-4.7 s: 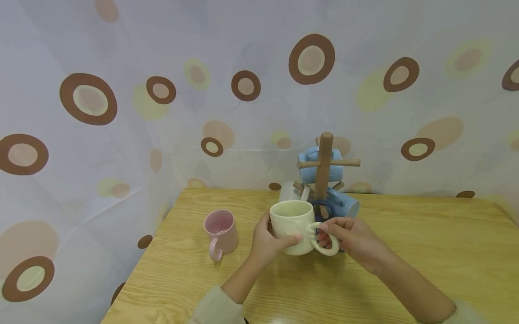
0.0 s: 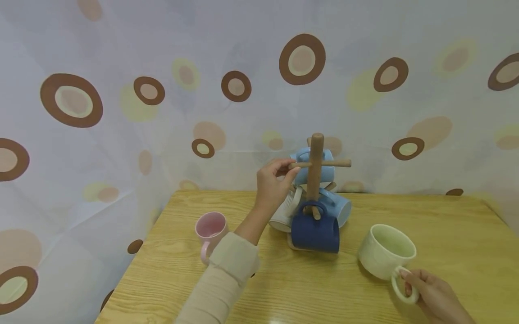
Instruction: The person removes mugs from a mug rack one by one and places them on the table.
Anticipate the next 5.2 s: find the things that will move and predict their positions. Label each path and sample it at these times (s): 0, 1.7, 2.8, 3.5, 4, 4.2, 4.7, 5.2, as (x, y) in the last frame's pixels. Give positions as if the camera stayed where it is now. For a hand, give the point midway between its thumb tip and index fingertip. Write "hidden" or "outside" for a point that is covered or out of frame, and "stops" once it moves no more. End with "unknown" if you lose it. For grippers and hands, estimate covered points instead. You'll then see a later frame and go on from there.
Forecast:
right hand: (401, 272) (390, 266) (392, 268) (400, 264) (400, 239) (385, 224) (362, 192) (347, 162)

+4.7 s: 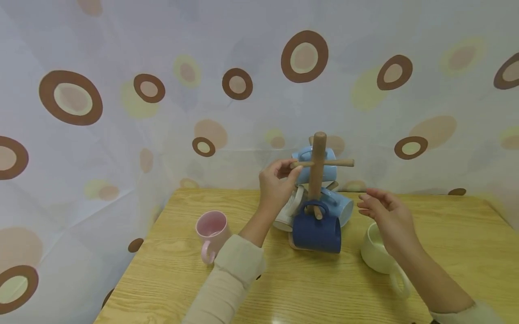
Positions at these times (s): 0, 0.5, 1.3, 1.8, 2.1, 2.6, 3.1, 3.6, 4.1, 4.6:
left hand: (304, 165) (304, 164) (303, 164) (295, 173) (283, 183) (280, 195) (283, 199) (289, 202) stops
right hand: (364, 192) (349, 162) (344, 160) stops

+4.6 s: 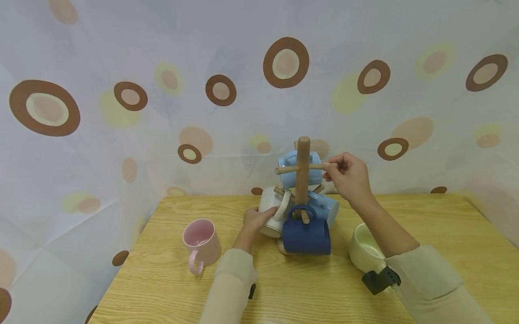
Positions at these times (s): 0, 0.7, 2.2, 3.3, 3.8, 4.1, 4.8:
large white ribbed mug: (273, 212) (272, 210) (259, 207) (253, 210) (255, 214) (259, 218) (268, 218)
left hand: (278, 207) (275, 206) (262, 204) (253, 208) (255, 212) (258, 214) (268, 215)
right hand: (328, 164) (329, 165) (329, 165) (328, 165) (328, 165) (328, 164) (300, 212)

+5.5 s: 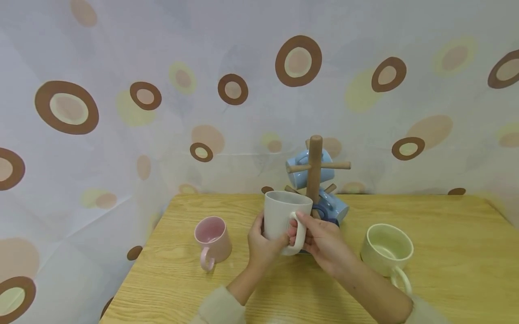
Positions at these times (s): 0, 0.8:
large white ribbed mug: (287, 221) (298, 227)
right hand: (297, 215) (313, 226)

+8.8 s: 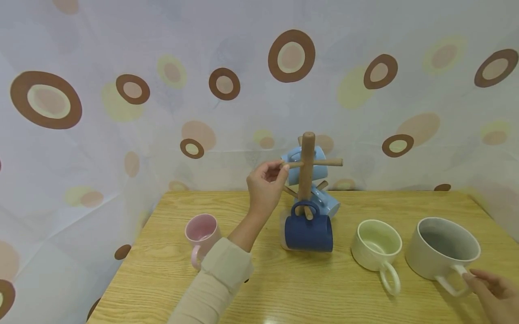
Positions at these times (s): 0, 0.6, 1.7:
right hand: (466, 265) (449, 246) (366, 198)

